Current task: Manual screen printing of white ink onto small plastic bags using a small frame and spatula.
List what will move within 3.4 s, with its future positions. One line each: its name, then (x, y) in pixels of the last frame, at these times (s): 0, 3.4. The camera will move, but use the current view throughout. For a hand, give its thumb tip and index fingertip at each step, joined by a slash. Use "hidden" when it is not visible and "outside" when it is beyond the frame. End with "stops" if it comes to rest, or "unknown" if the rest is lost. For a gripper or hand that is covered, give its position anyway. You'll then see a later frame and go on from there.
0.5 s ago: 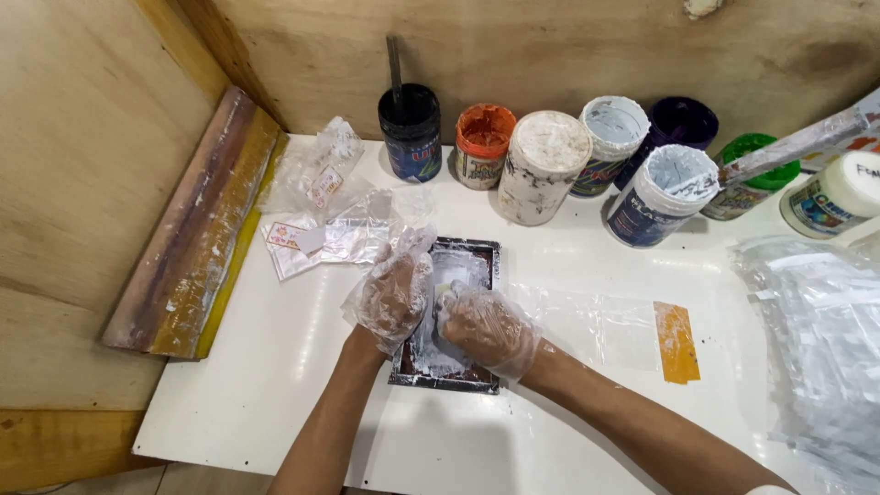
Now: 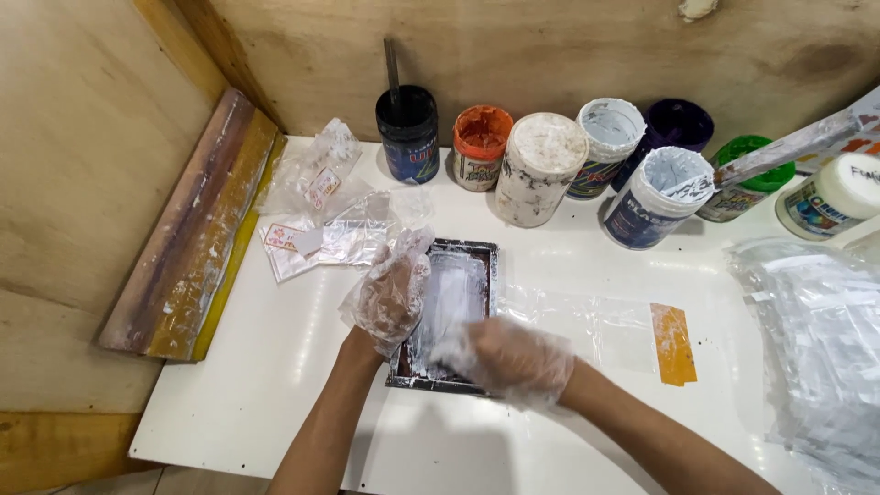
right hand: (450, 338)/(436, 352) (449, 360)/(440, 376)

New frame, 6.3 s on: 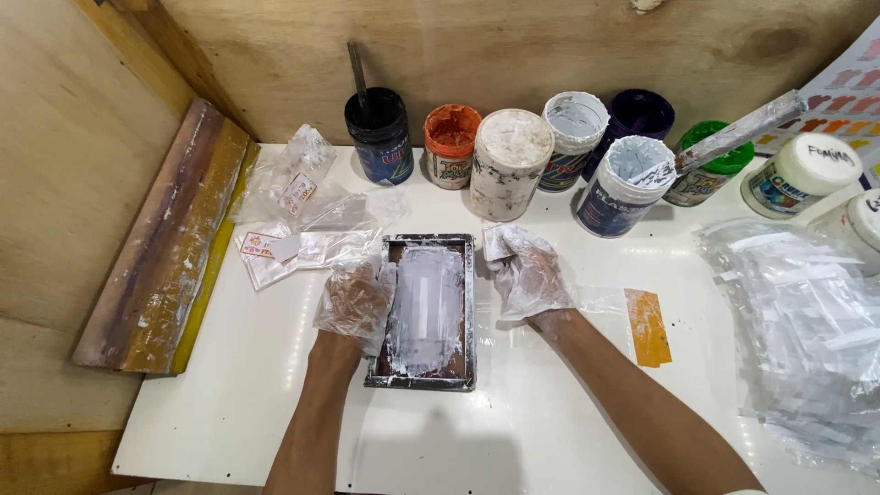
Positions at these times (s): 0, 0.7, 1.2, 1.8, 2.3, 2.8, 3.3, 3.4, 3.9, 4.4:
small black screen printing frame: (424, 311) (332, 276) (357, 280) (459, 298) (465, 307) (465, 308) (465, 306) (466, 309) (466, 306) (472, 306)
small ink-covered spatula: (495, 246) (487, 252) (496, 235) (522, 212) (493, 238) (481, 250) (479, 265) (482, 270) (481, 311) (499, 237)
left hand: (379, 301)/(377, 288) (295, 254)/(278, 251) (317, 254)/(305, 253) (400, 260)/(393, 246) (418, 284)/(423, 266) (430, 278)/(425, 262) (441, 266)/(413, 234) (443, 263)/(410, 229) (449, 261)/(426, 229) (401, 246)/(383, 214)
right hand: (501, 260)/(504, 266) (488, 243)/(485, 251) (512, 240)/(508, 223) (521, 209)/(528, 191) (488, 220)/(491, 214) (477, 236)/(483, 226) (476, 267)/(484, 262) (480, 270)/(488, 266) (471, 294)/(470, 295) (509, 227)/(507, 226)

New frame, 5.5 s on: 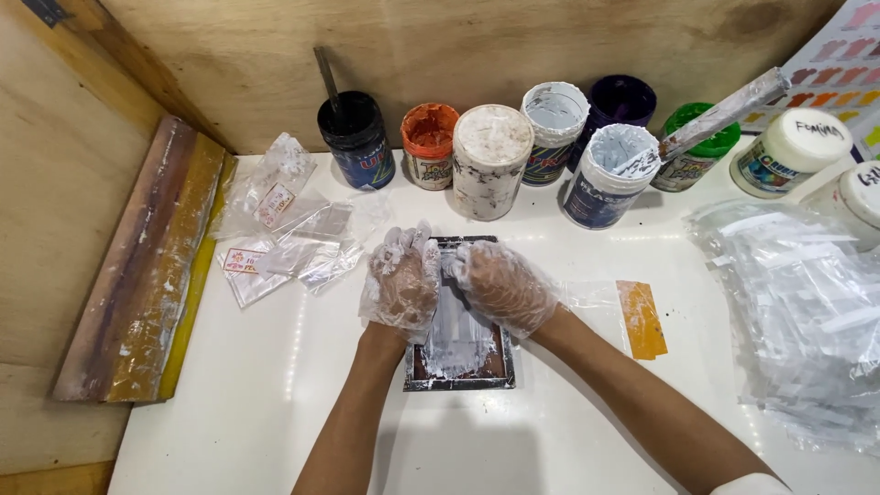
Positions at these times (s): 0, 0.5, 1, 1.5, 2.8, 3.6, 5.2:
small ink-covered spatula: (455, 267) (456, 289) (449, 269) (449, 285) (477, 299) (452, 261) (475, 296)
left hand: (446, 253)/(429, 242) (441, 258)/(430, 239) (433, 272)/(432, 239) (445, 266)/(435, 248) (436, 268)/(428, 237) (432, 270)/(431, 241) (429, 276)/(428, 244)
right hand: (460, 278)/(461, 278) (458, 303)/(473, 308) (454, 273)/(458, 288) (444, 293)/(453, 301) (469, 284)/(473, 306) (466, 269)/(470, 268) (478, 297)/(480, 302)

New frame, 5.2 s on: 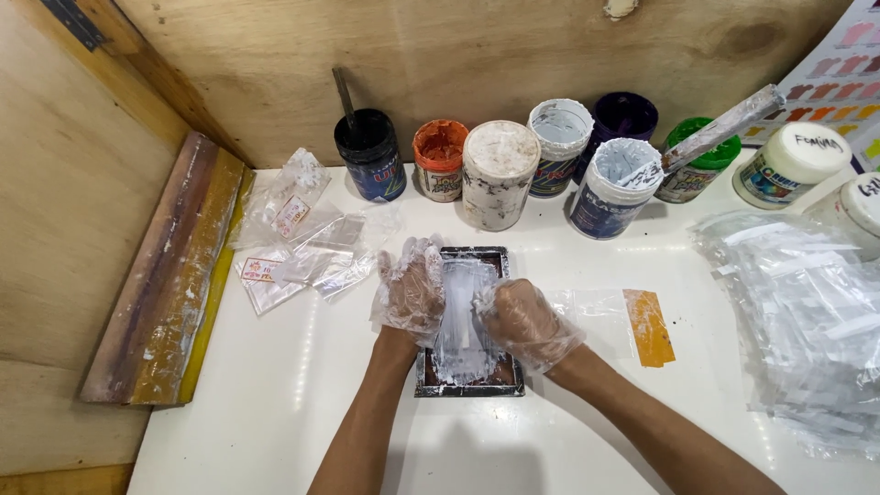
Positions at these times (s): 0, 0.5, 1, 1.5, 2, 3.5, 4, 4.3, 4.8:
small black screen printing frame: (467, 320) (468, 322) (467, 321) (467, 323) (464, 322) (467, 319) (464, 320) (463, 317) (368, 288)
small ink-covered spatula: (480, 305) (462, 322) (458, 299) (471, 352) (459, 275) (534, 260) stops
left hand: (435, 286)/(433, 255) (444, 290)/(433, 256) (434, 277)/(434, 252) (439, 284)/(436, 258) (436, 273)/(436, 250) (424, 262)/(414, 252) (436, 276)/(412, 279) (396, 272)/(379, 274) (332, 263)/(325, 260)
right hand: (482, 306)/(485, 311) (476, 323)/(464, 316) (446, 303)/(457, 311) (467, 337)/(475, 349) (467, 283)/(475, 295) (545, 251)/(545, 265) stops

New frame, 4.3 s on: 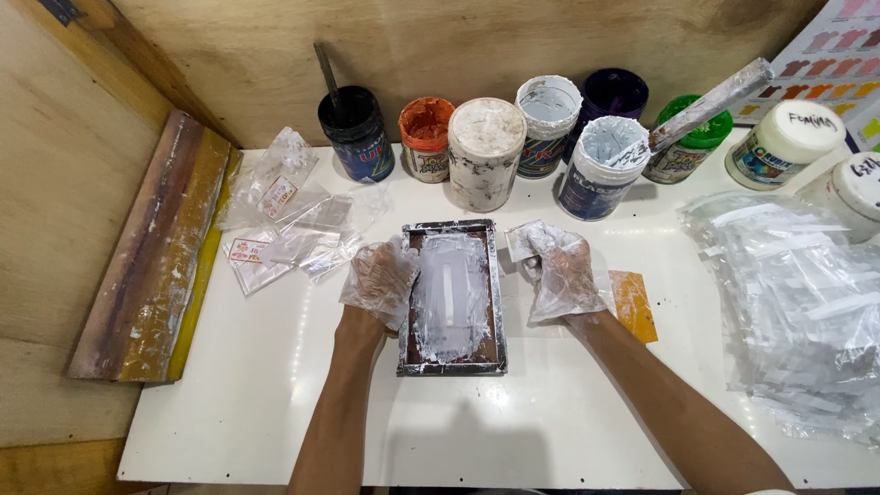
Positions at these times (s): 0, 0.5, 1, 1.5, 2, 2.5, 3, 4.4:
small black screen printing frame: (451, 297) (356, 268) (359, 266) (398, 281) (450, 308) stops
small ink-covered spatula: (520, 243) (522, 242) (515, 244) (533, 232) (522, 247) (516, 250) (492, 262) (464, 299)
left hand: (384, 252)/(367, 254) (319, 243)/(313, 240) (315, 243)/(311, 248) (345, 236)/(340, 238) (390, 254)/(384, 255) (396, 262)/(390, 261) (400, 264)/(393, 262) (414, 260)/(403, 237)
right hand: (529, 235)/(527, 246) (531, 234)/(532, 243) (521, 234)/(519, 247) (547, 222)/(538, 235) (517, 232)/(513, 251) (525, 238)/(521, 256) (496, 250)/(499, 262) (468, 292)/(454, 299)

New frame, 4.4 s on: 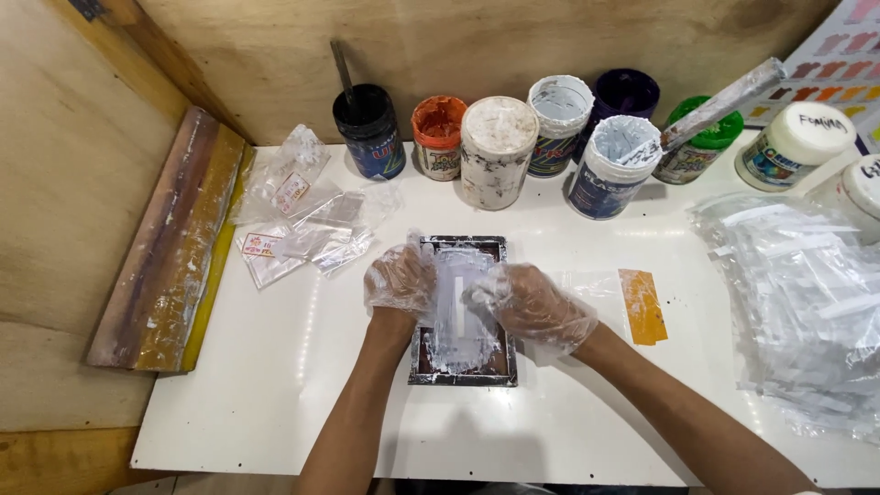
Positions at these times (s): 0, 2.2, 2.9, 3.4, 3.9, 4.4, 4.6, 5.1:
small black screen printing frame: (462, 309) (462, 308) (466, 309) (465, 309) (463, 308) (460, 306) (440, 291) (367, 261)
small ink-covered spatula: (476, 296) (470, 303) (461, 332) (475, 300) (516, 244) (530, 244) (533, 241) (544, 232)
left hand: (423, 258)/(411, 235) (424, 255)/(419, 269) (426, 266)/(414, 246) (425, 260)/(418, 248) (431, 269)/(417, 244) (411, 260)/(397, 241) (383, 245)/(367, 237) (327, 236)/(319, 235)
right hand: (479, 288)/(466, 295) (479, 284)/(486, 303) (477, 334)/(473, 337) (463, 311)/(460, 300) (517, 239)/(521, 242) (536, 239)/(539, 235) (540, 237)/(542, 235) (556, 224)/(554, 225)

